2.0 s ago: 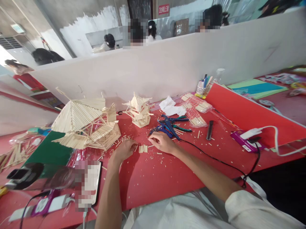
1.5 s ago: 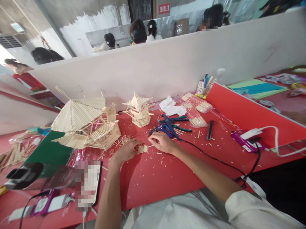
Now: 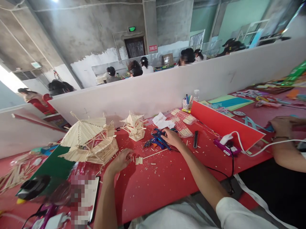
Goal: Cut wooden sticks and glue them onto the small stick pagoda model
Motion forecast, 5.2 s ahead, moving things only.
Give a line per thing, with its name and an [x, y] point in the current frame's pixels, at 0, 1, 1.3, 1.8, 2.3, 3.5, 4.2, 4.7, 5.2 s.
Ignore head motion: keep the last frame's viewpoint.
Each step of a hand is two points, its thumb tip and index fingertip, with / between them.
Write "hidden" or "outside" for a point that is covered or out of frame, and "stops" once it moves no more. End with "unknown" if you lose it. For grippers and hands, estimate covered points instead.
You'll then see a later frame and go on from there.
blue hot glue gun: [157, 141] [157, 141] [157, 141] [152, 137] [154, 121] [150, 127] [154, 122] stops
dark blue cutting pliers: [162, 132] [172, 127] stops
left hand: [130, 159]/[134, 153] [132, 153]/[135, 153] [133, 152]/[135, 151] [130, 150]/[134, 149] [138, 148]/[143, 149] [142, 140]/[143, 143] [142, 132]/[142, 138] [141, 131]/[138, 135] [141, 129]/[138, 133]
right hand: [162, 135]/[162, 133] [167, 132]/[167, 127] [159, 140]/[162, 137] [156, 141]/[157, 141] [152, 126]/[153, 128] [149, 130]/[153, 130] [151, 125]/[155, 126] stops

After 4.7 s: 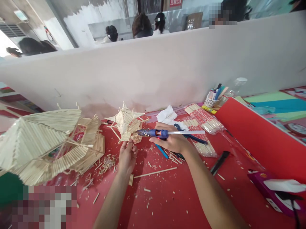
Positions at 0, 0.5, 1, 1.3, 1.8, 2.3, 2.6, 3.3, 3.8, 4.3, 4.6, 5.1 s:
blue hot glue gun: [156, 134] [155, 131] [148, 132] [147, 132] [145, 133] stops
left hand: [134, 140]/[130, 142] [135, 137]/[130, 139] [134, 137]/[132, 136] [133, 137]/[131, 138] [131, 139]/[130, 140] [131, 139]/[131, 140] [129, 139]/[131, 142] [131, 142]/[130, 142] [131, 141]/[128, 142] [130, 139]/[127, 144] [129, 140]/[127, 144] [115, 159]/[114, 160]
right hand: [150, 139]/[158, 139] [151, 136]/[157, 137] [145, 137]/[148, 135] [143, 137]/[143, 135] [141, 139]/[139, 140] [140, 139]/[139, 141] [139, 139]/[139, 142] [139, 139]/[139, 141] stops

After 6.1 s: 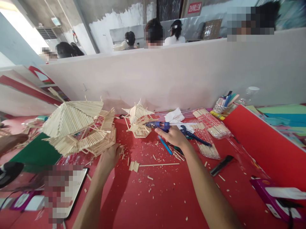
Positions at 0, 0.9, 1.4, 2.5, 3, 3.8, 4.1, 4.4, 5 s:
blue hot glue gun: [159, 125] [153, 133] [152, 135] [152, 135] [154, 135] stops
short wooden stick piece: hidden [134, 147] [135, 147] hidden hidden hidden hidden [133, 139] [135, 131]
left hand: [120, 146]/[119, 151] [133, 145]/[129, 152] [131, 147]/[127, 153] [128, 145]/[126, 151] [128, 146]/[125, 152] [127, 145]/[124, 151] [127, 143]/[124, 149] [127, 142]/[125, 148] [133, 134]/[131, 139]
right hand: [156, 129]/[159, 135] [147, 135]/[155, 137] [147, 136]/[154, 139] [149, 137]/[153, 137] [149, 136]/[155, 138] [148, 136]/[153, 136] [148, 136]/[155, 138] stops

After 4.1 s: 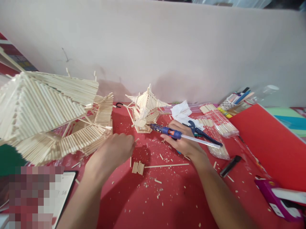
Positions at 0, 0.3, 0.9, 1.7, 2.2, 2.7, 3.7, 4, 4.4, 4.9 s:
blue hot glue gun: [168, 132] [168, 131] [170, 131] [176, 128] stops
short wooden stick piece: hidden [140, 137] [142, 128] [144, 123] [144, 121] [144, 123] [143, 122] stops
left hand: [132, 143]/[127, 150] [133, 142]/[128, 149] [141, 131]/[136, 137] [145, 129]/[139, 131] [142, 128]/[139, 129] [137, 129]/[142, 127] [136, 128]/[139, 129] [135, 127]/[139, 129] [133, 127]/[138, 129] [138, 128]/[139, 125]
right hand: [161, 134]/[169, 137] [161, 134]/[171, 138] [163, 135]/[170, 138] [170, 132]/[177, 135] stops

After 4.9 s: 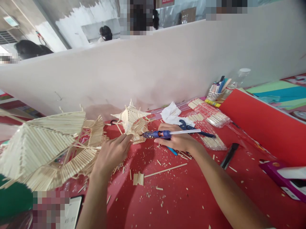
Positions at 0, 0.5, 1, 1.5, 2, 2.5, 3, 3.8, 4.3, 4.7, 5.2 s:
blue hot glue gun: [159, 135] [159, 135] [154, 136] stops
right hand: [155, 139]/[162, 140] [155, 140]/[161, 140] [150, 140]/[153, 140] [148, 141]/[152, 140] [148, 140]/[152, 141] [150, 140]/[155, 140] [149, 140]/[156, 140] stops

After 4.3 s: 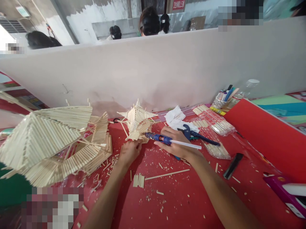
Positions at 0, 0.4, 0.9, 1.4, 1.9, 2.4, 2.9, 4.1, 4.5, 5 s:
left hand: [140, 144]/[141, 142] [141, 143]/[139, 144] [135, 147]/[137, 147] [122, 161]/[120, 165] [110, 169]/[110, 171] [104, 170]/[109, 168] [102, 170]/[110, 156] [139, 145]/[137, 142] [141, 141]/[138, 145] [108, 167]/[111, 167]

